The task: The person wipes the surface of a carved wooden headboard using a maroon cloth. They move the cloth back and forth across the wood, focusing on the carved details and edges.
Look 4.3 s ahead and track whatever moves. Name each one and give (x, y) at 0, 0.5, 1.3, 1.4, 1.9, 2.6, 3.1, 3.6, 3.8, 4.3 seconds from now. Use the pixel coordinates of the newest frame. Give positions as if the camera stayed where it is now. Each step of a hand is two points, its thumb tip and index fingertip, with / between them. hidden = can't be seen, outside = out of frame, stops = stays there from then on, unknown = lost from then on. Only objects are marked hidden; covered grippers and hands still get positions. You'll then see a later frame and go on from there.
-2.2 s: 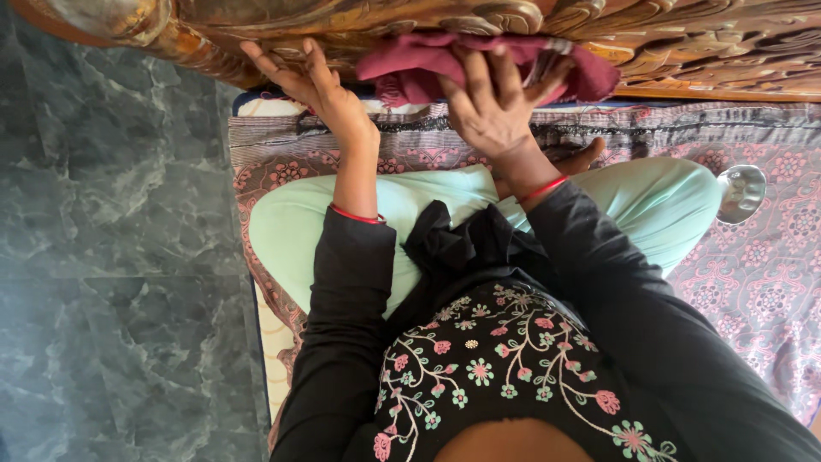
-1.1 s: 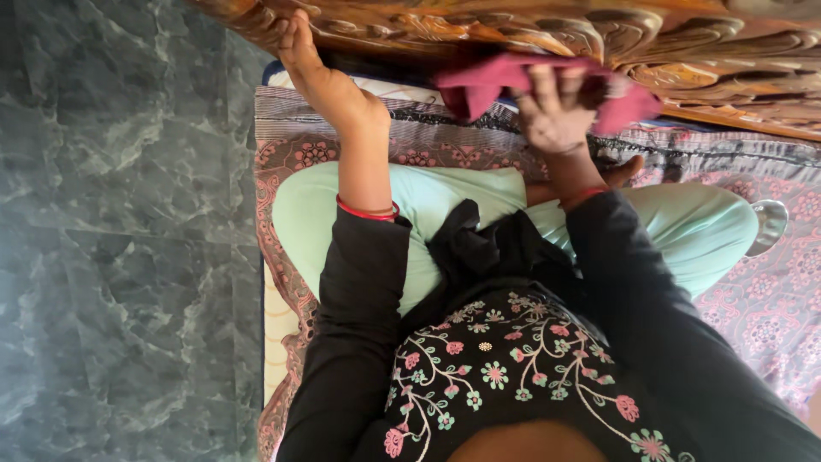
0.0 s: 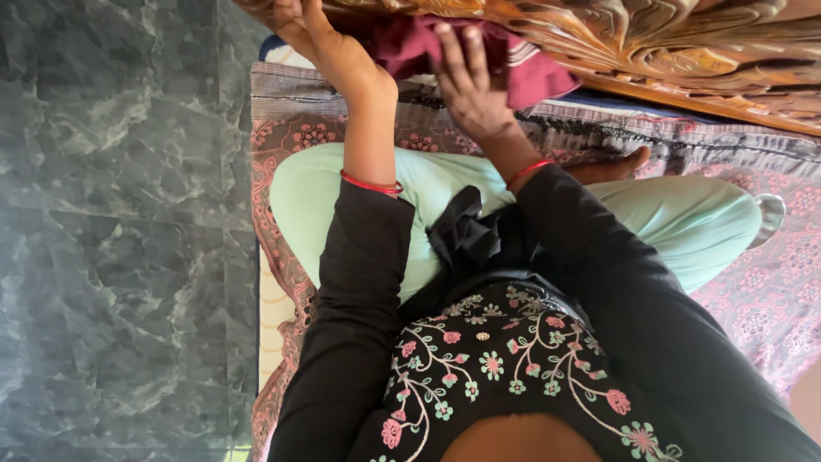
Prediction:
maroon cloth with white stripes: (468, 58) (444, 60) (456, 36) (398, 38) (535, 77) (450, 55) (429, 62) (411, 74) (405, 61) (504, 77)
left hand: (310, 4)/outside (303, 12)/(288, 2) (276, 18)/(274, 3) (275, 17)/(270, 4) (282, 18)/(280, 16) (291, 15)/(288, 5) (285, 17)/(283, 5) (282, 15)/(283, 10) (281, 15)/(283, 14) (280, 7)/outside
right hand: (450, 81)/(436, 50) (426, 82)/(403, 51) (441, 44)/(420, 11) (418, 53)/(394, 22) (518, 98)/(496, 74) (401, 75)/(387, 40) (433, 84)/(420, 34) (351, 74)/(339, 21) (397, 82)/(385, 32) (506, 113)/(522, 59)

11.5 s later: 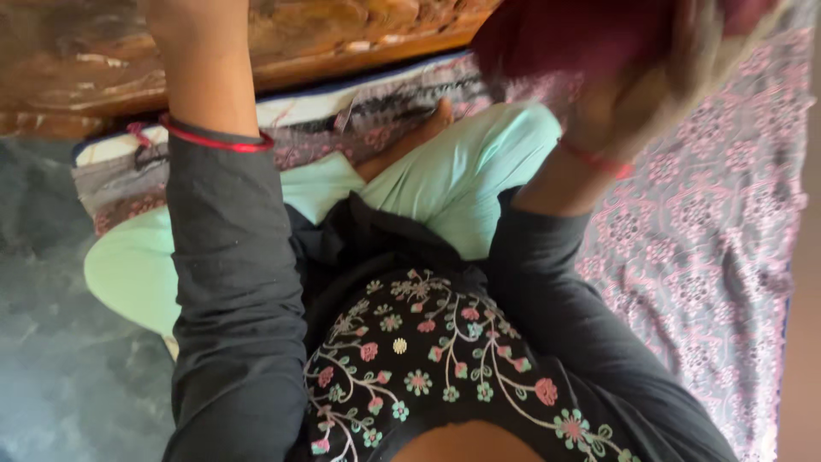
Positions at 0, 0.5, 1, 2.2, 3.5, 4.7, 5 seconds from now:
maroon cloth with white stripes: (603, 36) outside outside (568, 50) outside outside outside
right hand: (654, 28)/(661, 36) outside outside (545, 8)/outside outside outside outside

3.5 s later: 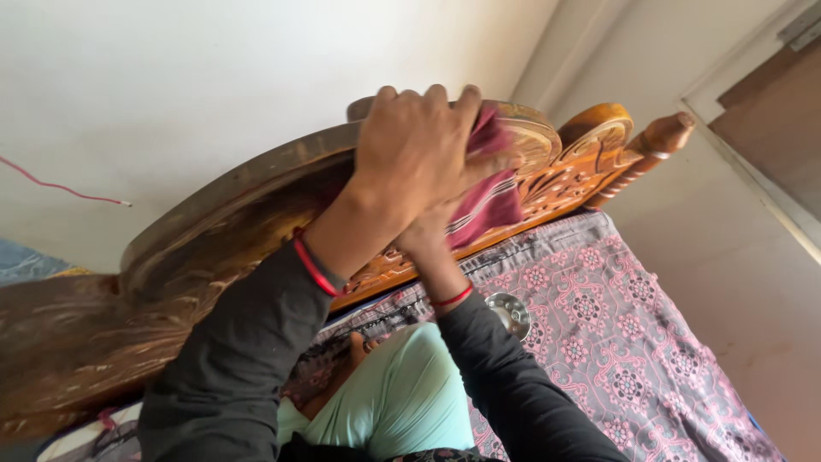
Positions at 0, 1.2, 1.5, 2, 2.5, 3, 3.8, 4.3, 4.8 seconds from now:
maroon cloth with white stripes: (475, 193) (494, 208) (596, 186) (613, 154) (571, 184) (537, 212) (458, 232) (418, 193) (411, 265)
left hand: (515, 168)/(458, 97) (546, 136)/(500, 102) (612, 133)/(551, 108) (631, 129)/(584, 113) (620, 114)/(595, 115) (464, 139)/(463, 95) (265, 251)/(199, 218) (247, 256)/(174, 230) (260, 268)/(185, 261)
right hand: (424, 155)/(479, 119) (502, 197)/(536, 190) (568, 152)/(613, 148) (599, 150)/(620, 144) (580, 180)/(568, 155) (556, 194)/(575, 190) (454, 210)/(479, 199) (333, 201)/(355, 155) (375, 297)/(349, 284)

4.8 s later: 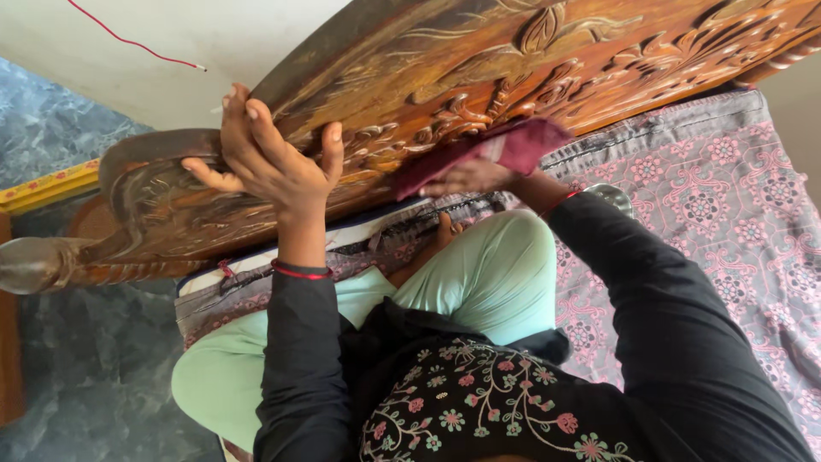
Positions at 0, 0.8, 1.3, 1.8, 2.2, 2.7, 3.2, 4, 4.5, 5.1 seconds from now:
maroon cloth with white stripes: (488, 154) (447, 136) (400, 193) (348, 167) (338, 213) (308, 186) (306, 194) (229, 234) (349, 191) (261, 223)
left hand: (331, 125)/(253, 102) (330, 251)/(285, 223) (353, 250)/(316, 218) (358, 254)/(322, 226) (332, 234)/(327, 222) (301, 232)/(287, 221) (180, 265)/(148, 258) (146, 274)/(139, 261) (142, 268)/(142, 265) (162, 270)/(162, 260)
right hand: (441, 184)/(417, 165) (427, 139)/(409, 116) (365, 185)/(336, 190) (328, 166)/(305, 138) (306, 218)/(278, 212) (298, 210)/(262, 191) (291, 216)/(258, 211) (204, 253)/(167, 253) (332, 214)/(307, 211) (244, 247)/(213, 239)

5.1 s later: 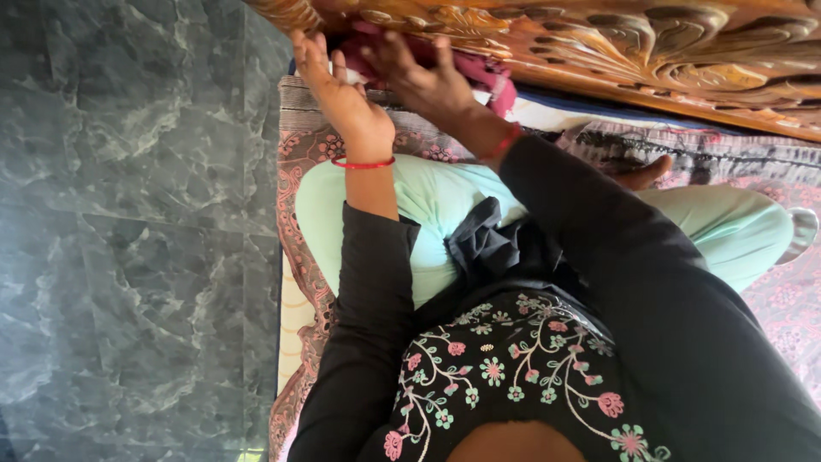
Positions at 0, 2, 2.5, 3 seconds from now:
maroon cloth with white stripes: (434, 64) hidden (565, 81) (708, 54)
left hand: (309, 56)/(299, 36) (435, 56)/(415, 47) (416, 40)/(421, 34) (348, 24)/(348, 9)

